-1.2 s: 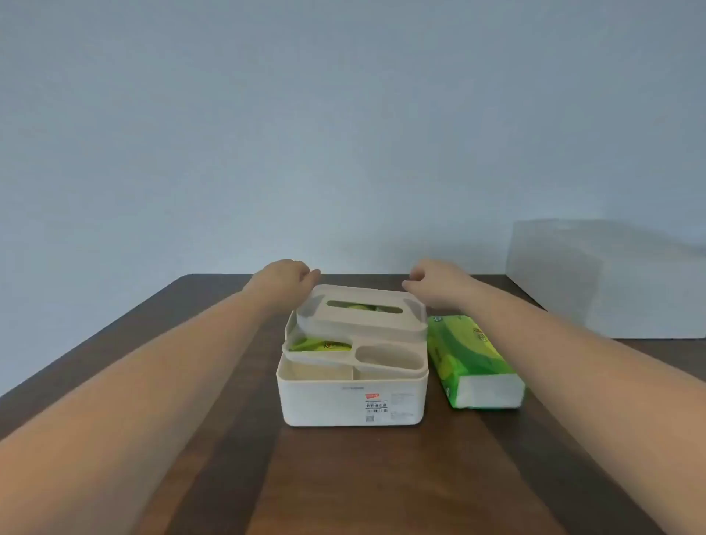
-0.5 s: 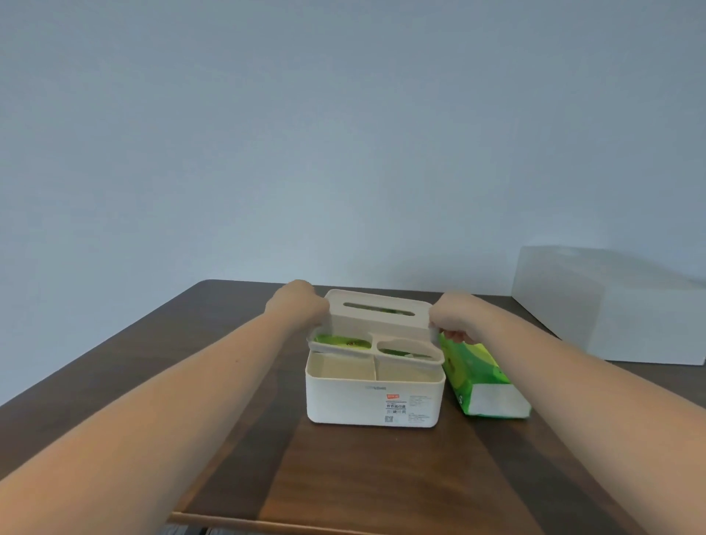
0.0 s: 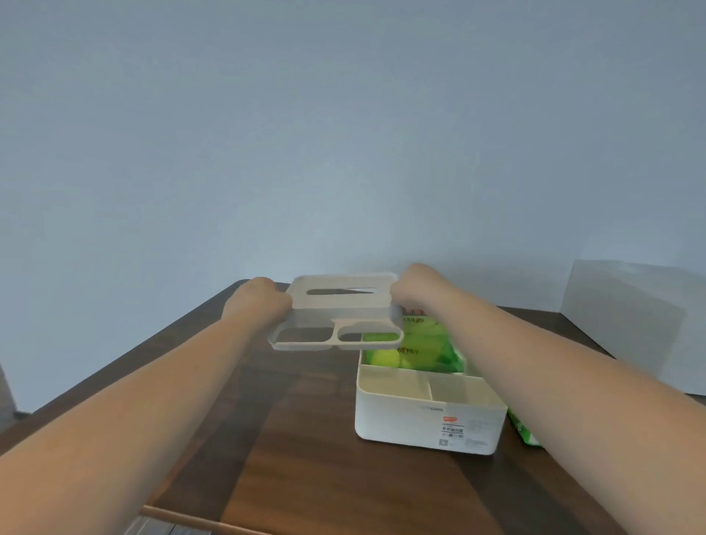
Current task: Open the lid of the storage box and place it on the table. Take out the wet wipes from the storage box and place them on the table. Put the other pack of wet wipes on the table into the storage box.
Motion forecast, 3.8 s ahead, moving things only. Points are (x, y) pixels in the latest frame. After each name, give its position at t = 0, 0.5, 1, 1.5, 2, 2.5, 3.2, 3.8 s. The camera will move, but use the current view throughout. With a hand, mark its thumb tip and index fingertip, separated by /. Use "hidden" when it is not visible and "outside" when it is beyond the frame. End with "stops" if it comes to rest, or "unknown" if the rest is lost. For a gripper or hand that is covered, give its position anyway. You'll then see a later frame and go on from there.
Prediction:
white slotted box lid: (340, 311) (276, 344) (268, 355) (291, 351) stops
crumpled thin green wipes pack: (414, 344) (414, 344) (414, 344) (414, 344) (423, 343) (402, 273) (402, 295) (402, 295)
full green wipes pack: (525, 432) (525, 432) (525, 432) (525, 432) (525, 432) (542, 400) (489, 280) (422, 337)
left hand: (271, 308)/(271, 309) (216, 344)/(219, 348) (214, 347)/(216, 347) (304, 299)/(306, 302) (384, 339)/(385, 324) (349, 259)/(354, 262) (344, 299)/(350, 304) (304, 311)/(310, 310)
right hand: (406, 309)/(405, 315) (329, 336)/(336, 337) (327, 343)/(333, 347) (372, 293)/(368, 297) (481, 337)/(500, 333) (494, 388)/(517, 341) (469, 282)/(474, 225) (408, 356)/(370, 300)

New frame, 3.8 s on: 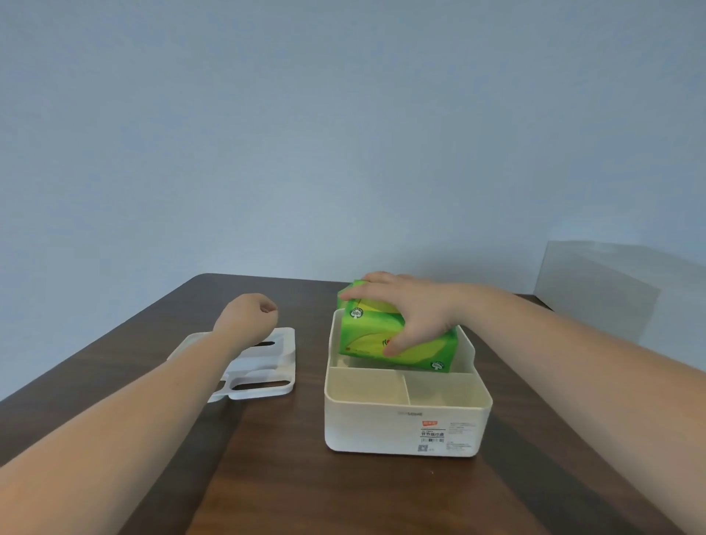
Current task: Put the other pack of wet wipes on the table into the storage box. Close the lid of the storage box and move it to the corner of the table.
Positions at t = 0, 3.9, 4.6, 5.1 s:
white slotted box lid: (248, 364) (406, 356) (417, 370) (416, 373)
left hand: (267, 308)/(274, 306) (331, 324)/(353, 309) (345, 361)/(360, 367) (336, 372)/(356, 375)
right hand: (383, 355)/(339, 293) (457, 321)/(453, 332) (462, 376)/(453, 376) (463, 382)/(457, 387)

